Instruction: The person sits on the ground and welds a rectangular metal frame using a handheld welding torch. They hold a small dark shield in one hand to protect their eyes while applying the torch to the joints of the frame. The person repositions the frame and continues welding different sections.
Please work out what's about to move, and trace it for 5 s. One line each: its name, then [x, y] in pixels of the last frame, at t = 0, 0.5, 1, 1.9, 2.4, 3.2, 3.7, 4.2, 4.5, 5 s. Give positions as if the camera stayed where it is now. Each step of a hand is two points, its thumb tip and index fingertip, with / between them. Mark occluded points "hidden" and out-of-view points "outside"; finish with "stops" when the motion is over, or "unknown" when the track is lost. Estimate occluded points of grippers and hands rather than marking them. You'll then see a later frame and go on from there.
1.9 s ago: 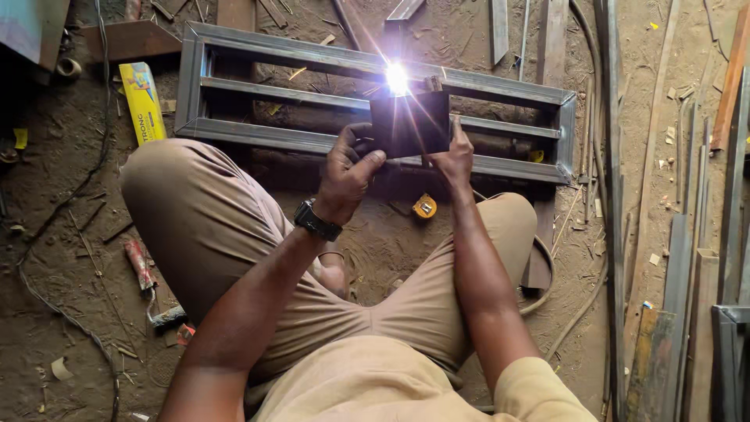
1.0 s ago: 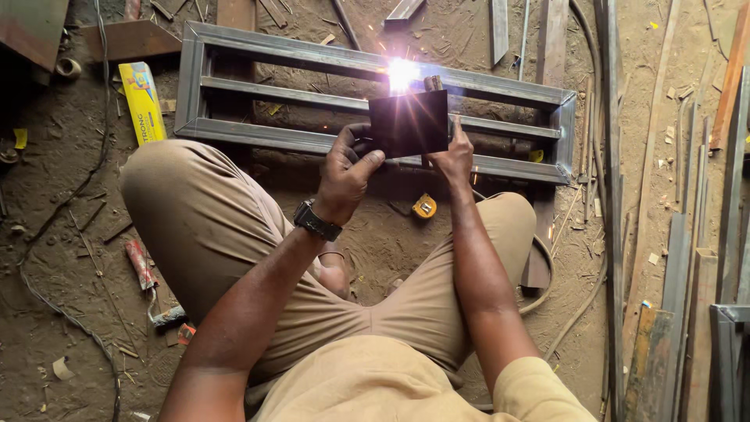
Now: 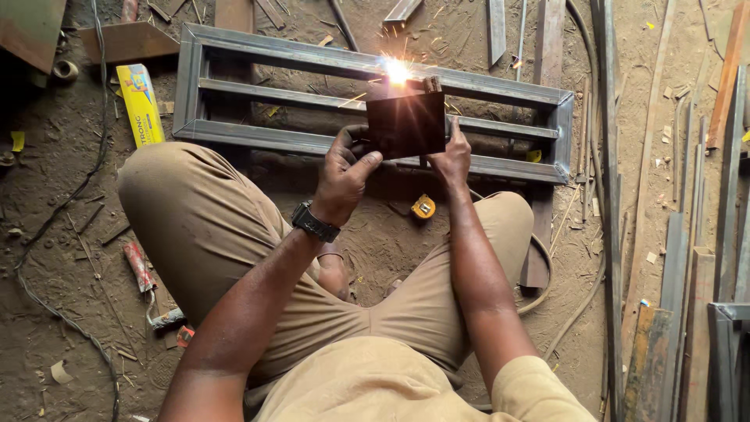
dark rectangular welding shield glass: [407, 125] [405, 126] [299, 95] [421, 133] [420, 133] [420, 134] [313, 90] [322, 97] [346, 109] [384, 136]
welding torch (electrode holder clamp): [435, 100] [434, 100] [438, 110] [436, 100] [436, 100] [438, 100] [449, 119] [424, 133] [422, 132] [424, 138]
left hand: [378, 156]/[377, 134] [377, 155]/[374, 129] [313, 130]/[290, 113] [389, 162]/[387, 134] [386, 163]/[387, 134] [387, 163]/[385, 136] [317, 128]/[297, 103] [324, 138]/[307, 119] [331, 147]/[319, 128] [362, 164]/[358, 147]
right hand: [414, 140]/[460, 116] [416, 138]/[459, 116] [416, 144]/[463, 116] [427, 136]/[437, 129] [428, 134]/[438, 130] [427, 134]/[442, 124] [425, 153]/[472, 126] [410, 170]/[450, 134] stops

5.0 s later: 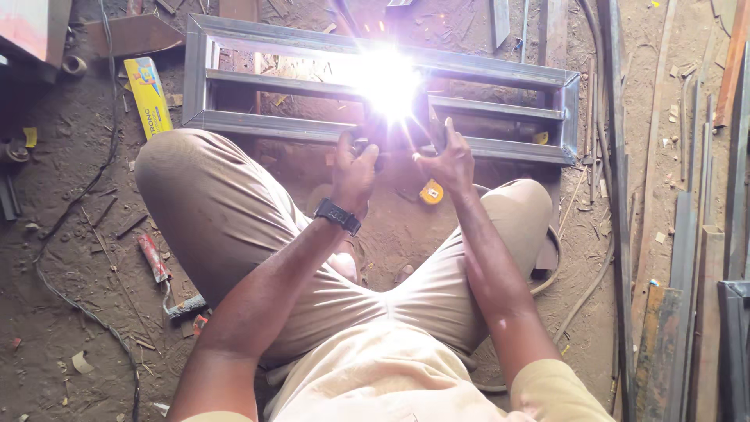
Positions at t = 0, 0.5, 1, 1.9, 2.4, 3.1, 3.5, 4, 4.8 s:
dark rectangular welding shield glass: [395, 121] [396, 122] [395, 122] [393, 122] [391, 123] [390, 125] [390, 126] [348, 100] [350, 145]
welding torch (electrode holder clamp): [432, 124] [433, 125] [431, 125] [430, 127] [427, 127] [427, 129] [427, 132] [444, 135] [429, 167]
left hand: [374, 150]/[369, 133] [374, 146]/[368, 128] [373, 146]/[369, 129] [371, 147]/[367, 131] [368, 148]/[365, 131] [369, 148]/[365, 132] [370, 149]/[366, 134] [339, 134]/[330, 121] [340, 178]/[331, 164]
right hand: [417, 159]/[454, 119] [413, 161]/[452, 121] [413, 160]/[451, 122] [411, 163]/[449, 123] [412, 165]/[448, 125] [412, 168]/[447, 126] [411, 168]/[445, 127] [425, 174]/[470, 141] [420, 206]/[454, 172]

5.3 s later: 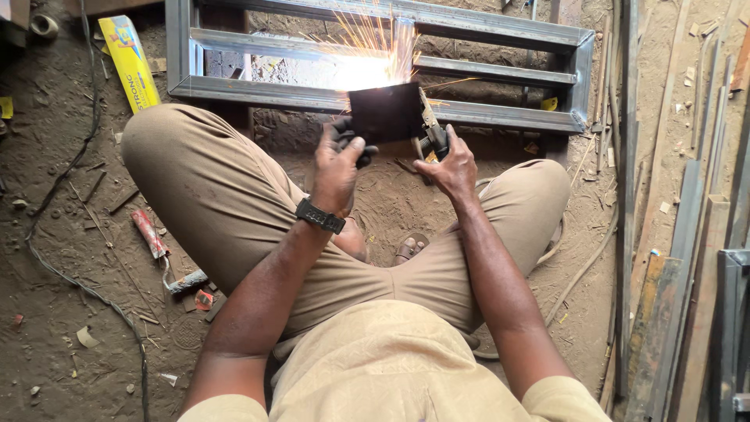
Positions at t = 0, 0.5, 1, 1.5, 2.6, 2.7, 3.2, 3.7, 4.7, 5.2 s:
dark rectangular welding shield glass: [387, 113] [401, 127] [400, 128] [400, 129] [351, 96] [346, 96] [393, 119] [405, 129] [312, 95] [398, 119]
left hand: [359, 142]/[352, 120] [372, 149]/[369, 129] [373, 149]/[372, 133] [373, 149]/[371, 131] [344, 130]/[334, 116] [340, 130]/[330, 117] [367, 139]/[365, 124] [378, 148]/[377, 131] [316, 134]/[300, 121] [373, 146]/[370, 127]

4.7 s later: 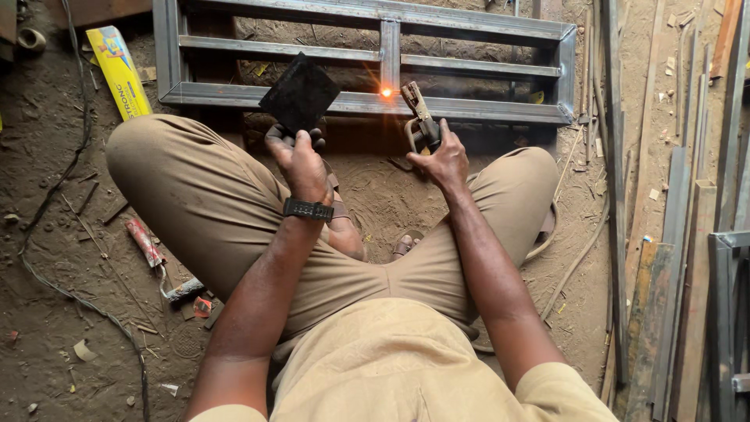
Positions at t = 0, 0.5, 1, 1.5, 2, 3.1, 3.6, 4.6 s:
dark rectangular welding shield glass: [299, 95] [386, 116] [397, 125] [398, 126] [361, 104] [406, 126] stops
welding torch (electrode holder clamp): [422, 117] [426, 123] [432, 129] [433, 130] [425, 114] [437, 129] stops
left hand: [304, 134]/[288, 122] [362, 144]/[358, 125] [372, 150]/[369, 130] [371, 150]/[369, 131] [343, 139]/[335, 120] [375, 149]/[373, 130] stops

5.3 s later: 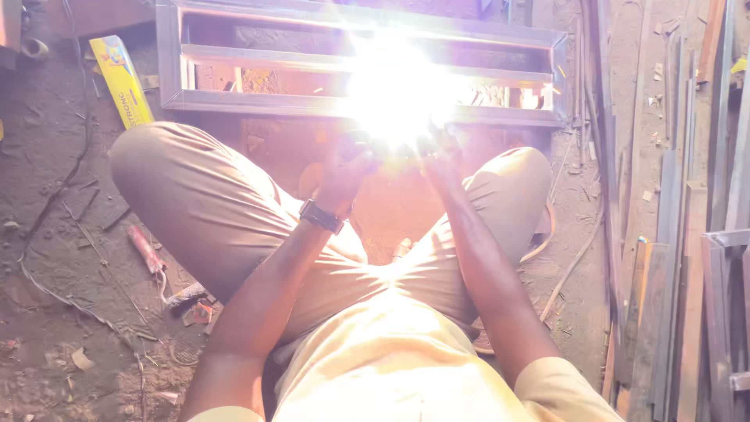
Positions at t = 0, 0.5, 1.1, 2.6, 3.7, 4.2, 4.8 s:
dark rectangular welding shield glass: [398, 129] [324, 99] [393, 129] [313, 99] [417, 124] [411, 121] [328, 96]
welding torch (electrode holder clamp): [426, 127] [420, 122] [429, 130] [423, 86] [425, 84] [421, 82] [428, 83]
left hand: [370, 154]/[366, 133] [320, 136]/[308, 124] [367, 152]/[364, 133] [323, 135]/[306, 122] [388, 158]/[386, 135] [385, 155]/[383, 133] [336, 135]/[319, 111]
right hand: [406, 160]/[447, 122] [407, 159]/[446, 125] [405, 161]/[445, 123] [410, 125]/[449, 90] [423, 111]/[429, 102] [415, 115]/[431, 102] [413, 121]/[454, 88]

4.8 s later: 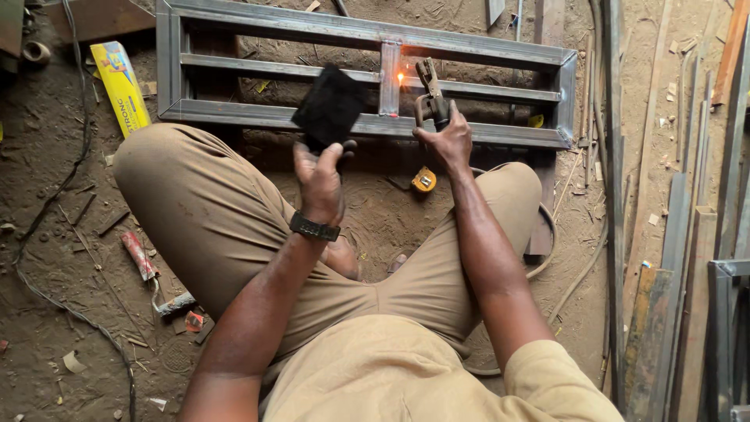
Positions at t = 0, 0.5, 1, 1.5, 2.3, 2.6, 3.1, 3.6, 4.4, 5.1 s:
dark rectangular welding shield glass: [330, 105] [327, 108] [411, 133] [410, 134] [335, 106] [399, 123] [410, 133] [372, 113] [336, 111] [415, 136]
left hand: [337, 145]/[322, 120] [336, 145]/[317, 123] [385, 168]/[385, 145] [384, 168]/[384, 145] [339, 145]/[324, 125] [375, 159]/[374, 138] [383, 167]/[384, 144] [359, 152]/[351, 130] [339, 147]/[324, 133] [385, 167]/[386, 143]
right hand: [416, 132]/[459, 101] [415, 134]/[453, 104] [421, 124]/[432, 108] [420, 124]/[432, 110] [413, 138]/[450, 105] [414, 132]/[447, 106] [419, 124]/[441, 103] [416, 128]/[449, 97] [412, 136]/[449, 102] [420, 129]/[428, 122]

